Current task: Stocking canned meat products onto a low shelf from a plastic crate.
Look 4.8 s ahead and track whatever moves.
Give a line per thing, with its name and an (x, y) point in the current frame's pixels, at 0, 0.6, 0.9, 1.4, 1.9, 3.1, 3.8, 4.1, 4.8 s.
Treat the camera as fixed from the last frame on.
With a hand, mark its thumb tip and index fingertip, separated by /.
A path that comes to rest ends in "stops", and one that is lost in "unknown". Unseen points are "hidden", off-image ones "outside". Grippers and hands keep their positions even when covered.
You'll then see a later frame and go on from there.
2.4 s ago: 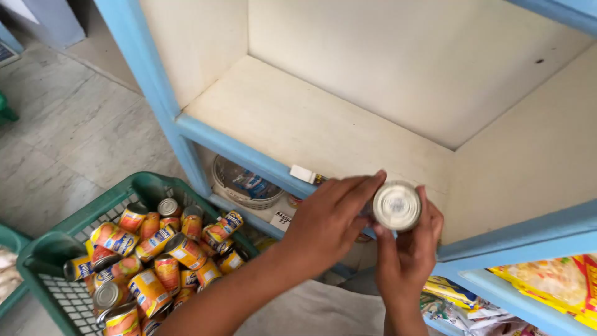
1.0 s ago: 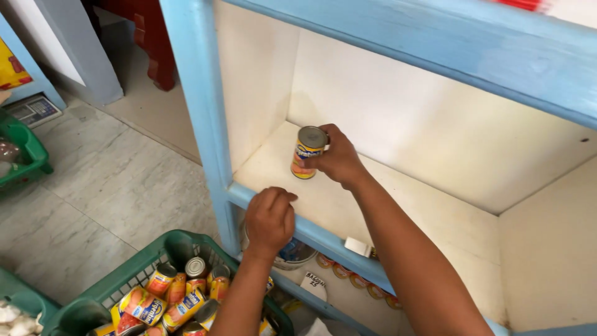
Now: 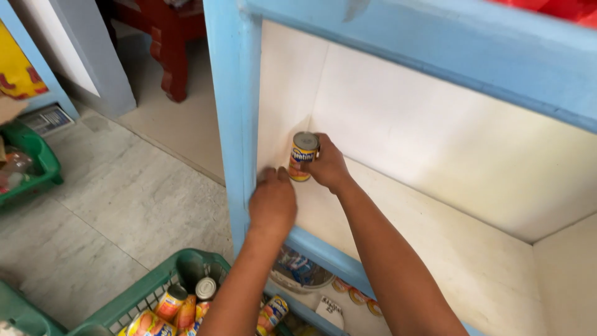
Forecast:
yellow Argentina meat can: hidden hidden hidden hidden outside outside (267, 305) (345, 217) (337, 182)
left hand: (291, 191)/(289, 176) (300, 186)/(290, 191) (292, 190)/(290, 184) (299, 182)/(293, 182) (277, 287)/(282, 265) outside/(223, 311) (260, 325)/(242, 281) (339, 236)/(329, 185) (336, 201)/(322, 189)
right hand: (296, 166)/(309, 139) (293, 162)/(306, 136) (291, 162)/(305, 136) (310, 134)/(342, 105) (260, 316)/(256, 311) outside/(242, 323) (274, 333)/(276, 279) (341, 229)/(351, 188) (328, 198)/(349, 160)

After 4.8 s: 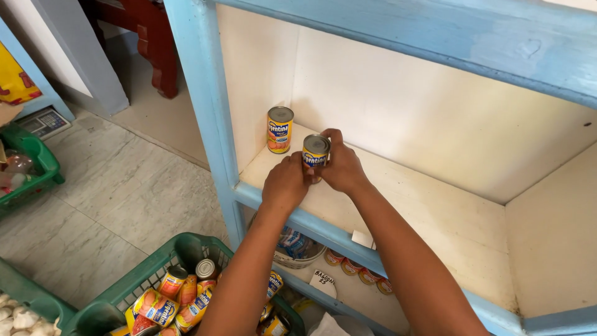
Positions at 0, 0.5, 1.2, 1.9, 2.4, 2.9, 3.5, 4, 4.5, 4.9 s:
yellow Argentina meat can: (314, 157) (308, 136) (303, 134) (302, 135) stops
left hand: (315, 175)/(302, 165) (311, 176)/(297, 153) (314, 173)/(297, 151) (314, 175)/(297, 153) (303, 161)/(296, 164) (283, 177)/(271, 195) (257, 311)/(250, 295) (268, 305)/(260, 283) (283, 164)/(276, 157) (293, 175)/(281, 150)
right hand: (308, 172)/(326, 137) (302, 151)/(322, 120) (299, 148)/(316, 117) (299, 148)/(317, 117) (304, 147)/(323, 99) (286, 286)/(285, 290) (297, 315)/(290, 315) (295, 315)/(290, 313) (288, 257)/(276, 245) (292, 158)/(320, 122)

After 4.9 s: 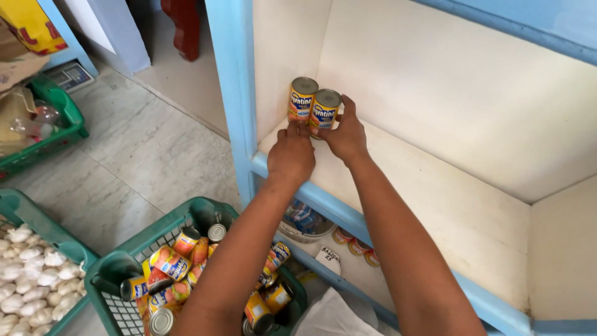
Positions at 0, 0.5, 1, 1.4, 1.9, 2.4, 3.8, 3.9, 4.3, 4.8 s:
yellow Argentina meat can: (301, 101) (308, 91) (320, 82) (320, 81) (320, 81) (320, 82) (323, 73) (324, 77) (319, 82) (319, 82)
yellow Argentina meat can: (324, 112) (325, 109) (341, 95) (342, 88) stops
left hand: (311, 149)/(300, 123) (315, 141)/(306, 112) (328, 126)/(317, 102) (328, 122)/(315, 100) (330, 124)/(321, 100) (330, 126)/(321, 101) (319, 84)/(330, 59) (320, 88)/(332, 66) (307, 94)/(312, 86) (311, 140)/(310, 126)
right hand: (312, 131)/(344, 95) (319, 121)/(341, 97) (333, 106)/(358, 85) (344, 102)/(362, 66) (338, 89)/(353, 80) (336, 83)/(354, 81) (346, 100)/(359, 70) (344, 133)/(358, 98) (288, 293)/(291, 277) (286, 273)/(286, 268)

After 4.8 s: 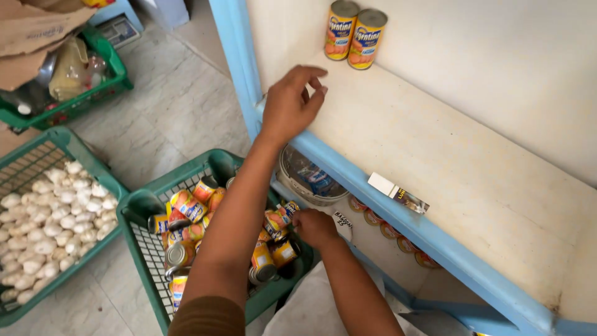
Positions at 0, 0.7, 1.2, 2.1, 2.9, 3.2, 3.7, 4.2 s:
yellow Argentina meat can: (283, 216) (290, 214) (275, 229) (383, 95) (400, 75) (404, 64) (403, 57) (400, 46)
left hand: (323, 91)/(322, 75) (292, 225)/(279, 206) (274, 240)/(268, 217) (386, 125)/(377, 71) (399, 99)/(387, 68) (404, 91)/(390, 68) (402, 81)/(388, 61) (390, 64)/(380, 52)
right hand: (296, 230)/(296, 225) (305, 232)/(306, 224) (277, 228)/(282, 208) (374, 118)/(393, 76) (399, 84)/(423, 49) (404, 77)/(421, 44) (404, 70)/(421, 36) (403, 56)/(416, 27)

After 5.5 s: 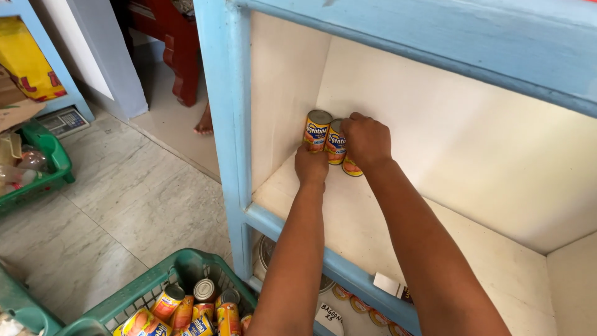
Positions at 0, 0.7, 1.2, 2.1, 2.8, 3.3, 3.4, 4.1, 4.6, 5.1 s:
yellow Argentina meat can: (353, 163) (353, 163) (361, 158) (361, 155) (367, 159) stops
left hand: (323, 153)/(311, 143) (331, 156)/(321, 140) (346, 169)/(337, 157) (355, 191)/(352, 173) (326, 136)/(329, 124) (353, 159)/(361, 152) (347, 167)/(352, 162) outside outside outside
right hand: (349, 134)/(347, 135) (349, 143)/(347, 137) (364, 157)/(365, 149) (367, 152)/(367, 149) (424, 172)/(437, 132) outside outside outside/(254, 335) outside outside/(246, 326)

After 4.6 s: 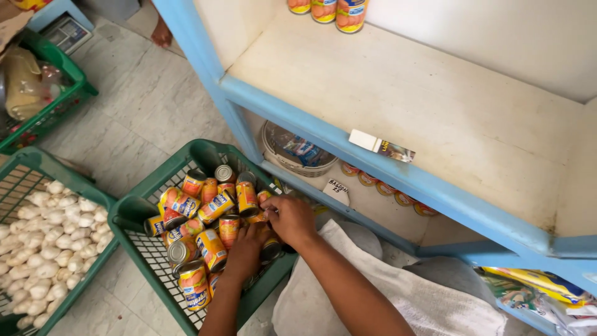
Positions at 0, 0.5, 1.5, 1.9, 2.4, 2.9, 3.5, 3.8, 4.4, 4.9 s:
yellow Argentina meat can: (267, 241) (257, 229) (258, 208) (299, 142) (402, 55) (404, 54) (404, 46) (398, 33) (393, 14) (394, 9)
left hand: (259, 252)/(271, 232) (245, 227)/(243, 212) (265, 225)/(251, 195) (313, 168)/(288, 108) (406, 68)/(403, 17) (397, 89)/(371, 85) (390, 89)/(382, 85) (378, 88)/(384, 67) (375, 87)/(384, 68) (374, 89)/(384, 72)
right hand: (266, 213)/(263, 206) (262, 213)/(259, 198) (263, 228)/(267, 199) (329, 167)/(325, 104) (402, 70)/(417, 33) (416, 65)/(435, 19) (416, 57)/(414, 22) (407, 42)/(405, 11) (400, 25)/outside (400, 20)/outside

